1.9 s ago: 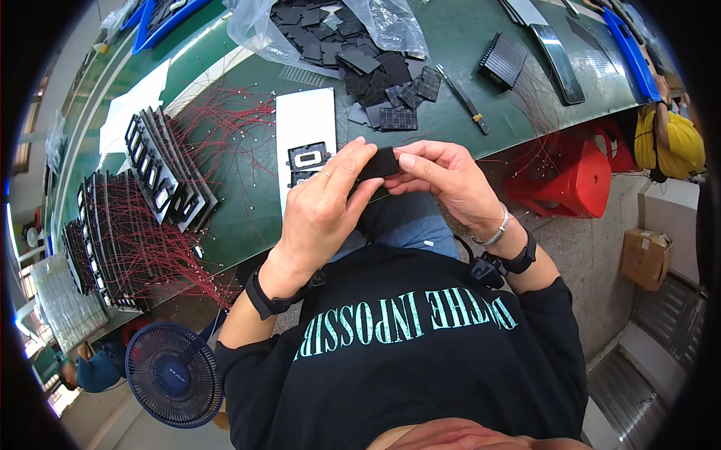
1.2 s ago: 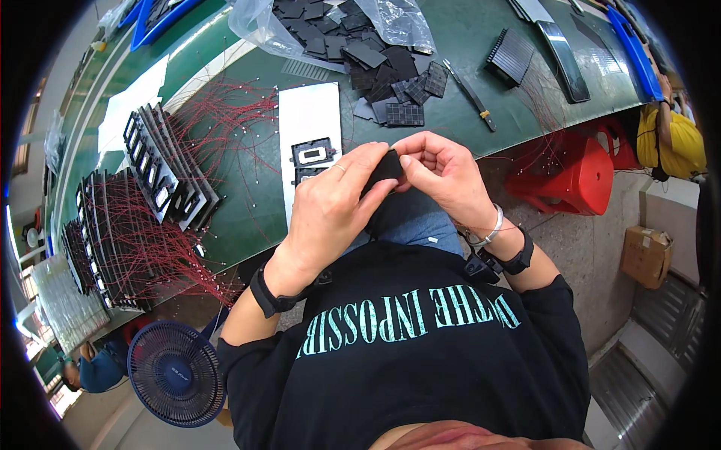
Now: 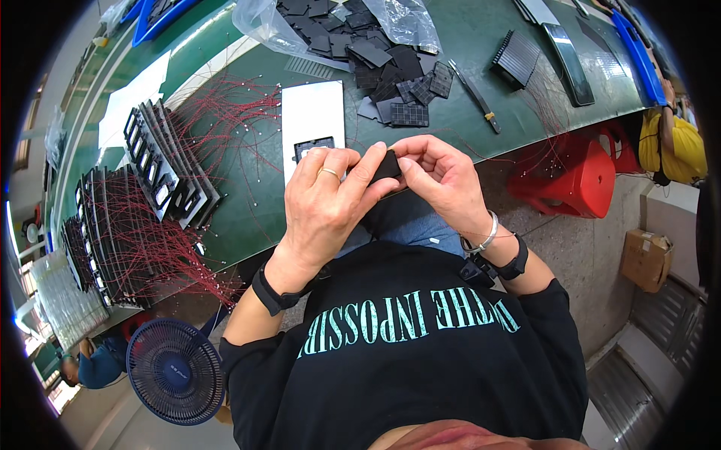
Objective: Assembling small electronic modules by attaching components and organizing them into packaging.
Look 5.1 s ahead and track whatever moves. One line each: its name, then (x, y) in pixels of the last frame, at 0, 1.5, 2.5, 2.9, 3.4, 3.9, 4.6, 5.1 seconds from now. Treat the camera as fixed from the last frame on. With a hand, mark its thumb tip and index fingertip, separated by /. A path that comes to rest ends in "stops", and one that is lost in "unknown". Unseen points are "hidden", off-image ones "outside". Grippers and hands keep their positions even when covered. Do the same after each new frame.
black module with cover: (385, 166) (368, 169) (401, 152) stops
black wired speaker module: (314, 148) (314, 148) (316, 152) (312, 145) (330, 161) (355, 173) stops
left hand: (384, 183)/(378, 148) (386, 181)/(379, 150) (322, 174)/(311, 145) (317, 148)/(317, 122) (327, 155)/(348, 146) (355, 172)/(372, 173) (351, 173)/(356, 189) (360, 177)/(368, 187)
right hand: (403, 163)/(392, 150) (393, 169)/(385, 154) (420, 148)/(420, 135) (413, 134)/(402, 102) (376, 141)/(364, 131) (362, 156)/(358, 149) (371, 159)/(368, 153) (364, 160)/(363, 156)

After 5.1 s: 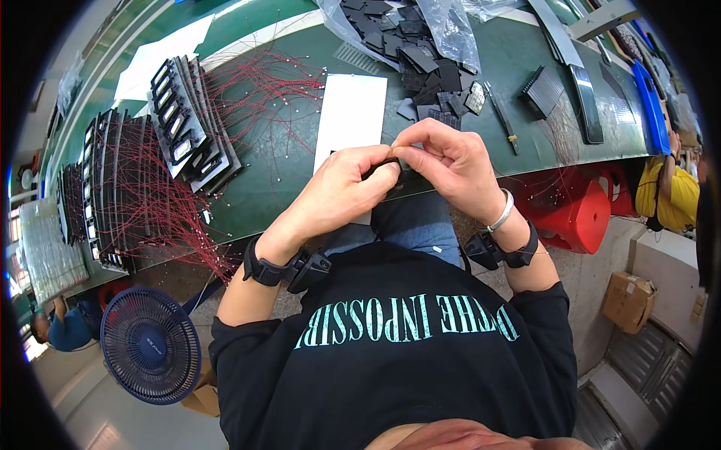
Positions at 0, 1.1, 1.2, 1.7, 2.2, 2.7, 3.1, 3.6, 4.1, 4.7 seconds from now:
black wired speaker module: (389, 169) (389, 171) (390, 170) (391, 164) (401, 187) (409, 192) (428, 188) (505, 133) (491, 105) (428, 112)
black rectangular cover: hidden hidden hidden hidden hidden hidden hidden hidden (418, 87) (400, 137)
left hand: (393, 169)/(396, 182) (383, 167)/(382, 187) (382, 166)/(379, 187) (395, 168)/(379, 177) (412, 171)/(399, 194) (423, 179)/(414, 201) (432, 186)/(412, 182) (435, 131)/(440, 117) (412, 83)/(404, 90) (403, 146)/(397, 138)
right hand: (401, 154)/(400, 150) (407, 160)/(404, 153) (408, 160)/(407, 152) (415, 160)/(415, 157) (428, 177)/(427, 168) (438, 182)/(435, 172) (447, 180)/(439, 175) (532, 149)/(525, 135) (514, 125)/(499, 113) (460, 121)/(437, 113)

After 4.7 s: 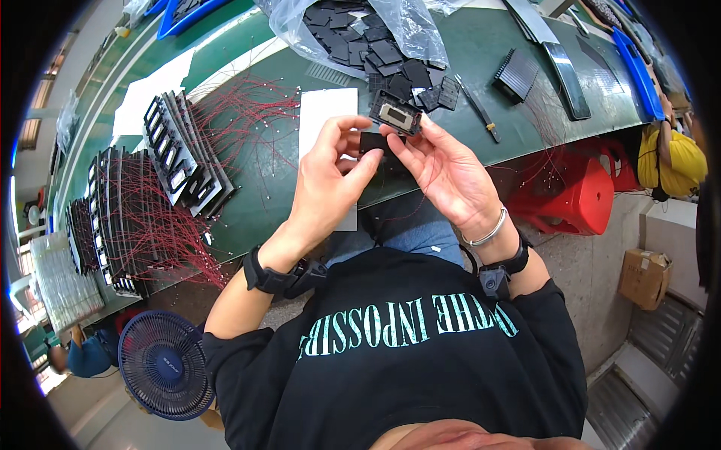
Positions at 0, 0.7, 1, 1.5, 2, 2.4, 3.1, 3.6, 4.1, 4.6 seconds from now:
black wired speaker module: (397, 115) (386, 156) (387, 163) (382, 165) (381, 166) (384, 166) (386, 168) (402, 210) (407, 156) (404, 161)
black rectangular cover: (374, 144) (376, 160) (378, 165) (375, 166) (377, 168) (381, 166) (386, 167) (402, 208) (407, 154) (404, 160)
left hand: (377, 152)/(372, 145) (368, 180)/(376, 144) (372, 186)/(375, 146) (373, 185)/(371, 148) (372, 186)/(371, 150) (370, 185)/(374, 152) (372, 186)/(376, 154) (387, 225)/(386, 206) (337, 186)/(327, 162) (323, 173)/(326, 141)
right hand: (430, 119)/(406, 115) (415, 142)/(404, 145) (411, 148)/(401, 149) (406, 152)/(397, 153) (405, 151)/(396, 153) (404, 152)/(396, 152) (397, 163)/(396, 155) (411, 219)/(410, 200) (423, 155)/(424, 146) (402, 153)/(398, 119)

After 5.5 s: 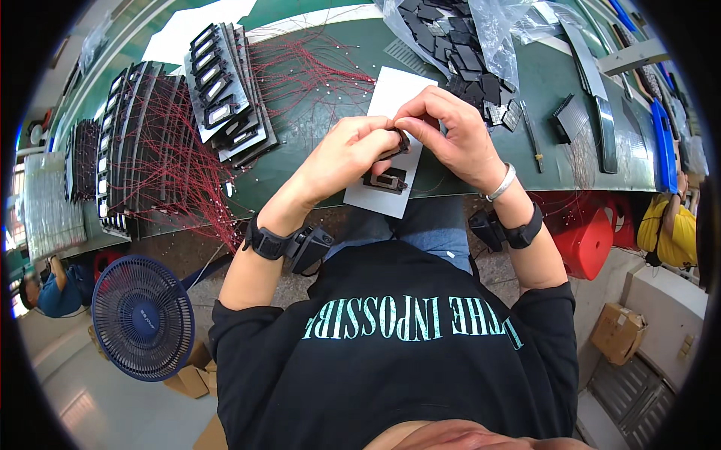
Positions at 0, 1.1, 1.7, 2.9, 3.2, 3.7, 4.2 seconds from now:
black wired speaker module: (394, 143) (395, 148) (394, 146) (513, 32) (495, 24) (463, 11) (608, 39)
white backing sheet: (392, 139) (392, 139) (392, 139) (362, 103) (351, 103) (341, 118) (323, 120)
left hand: (394, 137)/(405, 146) (392, 142)/(400, 155) (391, 138)/(396, 153) (404, 143)/(395, 135) (404, 140)/(389, 135) (359, 120)/(337, 64) (349, 118)/(317, 73)
right hand: (402, 125)/(403, 119) (410, 132)/(409, 126) (411, 131)/(413, 127) (539, 47)/(520, 39) (559, 53)/(553, 53) (492, 33)/(478, 28) (580, 36)/(556, 20)

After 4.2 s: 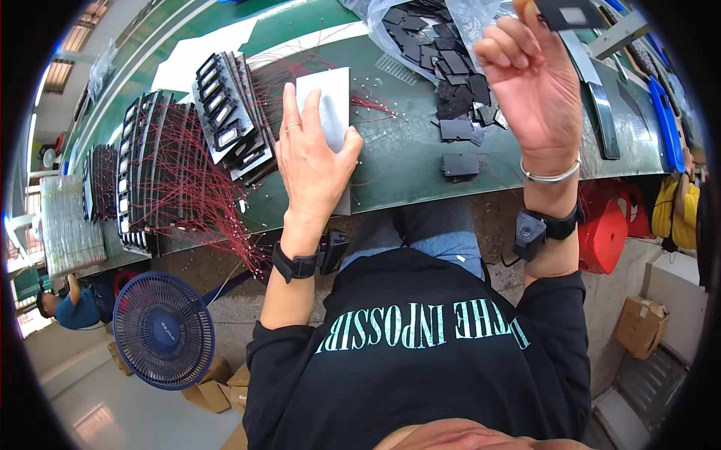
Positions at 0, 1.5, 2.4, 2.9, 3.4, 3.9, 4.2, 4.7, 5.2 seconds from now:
black wired speaker module: (569, 15) (429, 156) (424, 159) (423, 158) (440, 175) (501, 124) (492, 125) (454, 124) (452, 135)
black rectangular cover: hidden hidden hidden hidden hidden hidden (448, 115) (429, 140) (410, 152)
left hand: (347, 131)/(313, 92) (433, 152)/(438, 144) (436, 156)/(439, 155) (437, 156)/(442, 156) (451, 174)/(444, 168) (449, 132)/(448, 113) (440, 125)/(438, 109) (431, 153)/(429, 131) (405, 169)/(411, 133)
right hand: (542, 19)/(518, 9) (449, 138)/(445, 135) (448, 153)/(445, 146) (452, 155)/(451, 150) (465, 169)/(460, 163) (528, 136)/(518, 128) (520, 129)/(507, 119) (487, 131)/(464, 121) (483, 133)/(466, 129)

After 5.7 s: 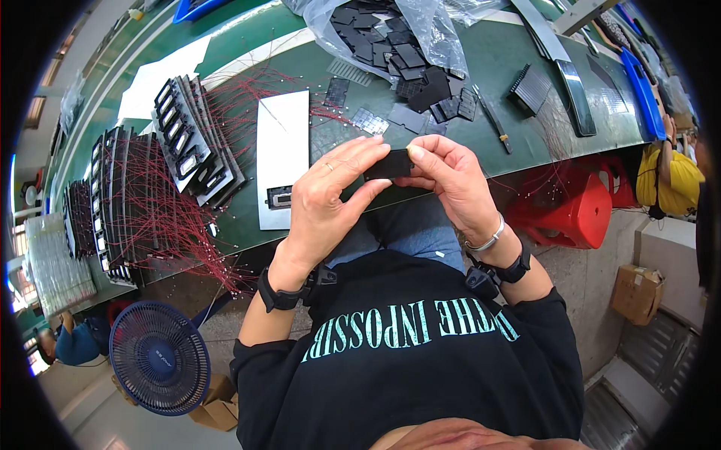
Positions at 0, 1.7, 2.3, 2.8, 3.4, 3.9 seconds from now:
black wired speaker module: (392, 163) (423, 159) hidden hidden hidden hidden
black wired speaker module: (282, 198) hidden (308, 203) (338, 205) (343, 205) (345, 204)
black rectangular cover: (388, 165) (422, 158) hidden hidden hidden hidden
left hand: (381, 183)/(385, 148) (312, 201)/(302, 181) (309, 208)/(306, 183) (337, 201)/(350, 204) (344, 201)/(353, 209) (347, 202)/(352, 213)
right hand: (417, 149)/(405, 149) (430, 148)/(431, 145) (382, 185)/(363, 165) (352, 185)/(349, 180) (357, 187)/(356, 183) (363, 186)/(362, 182)

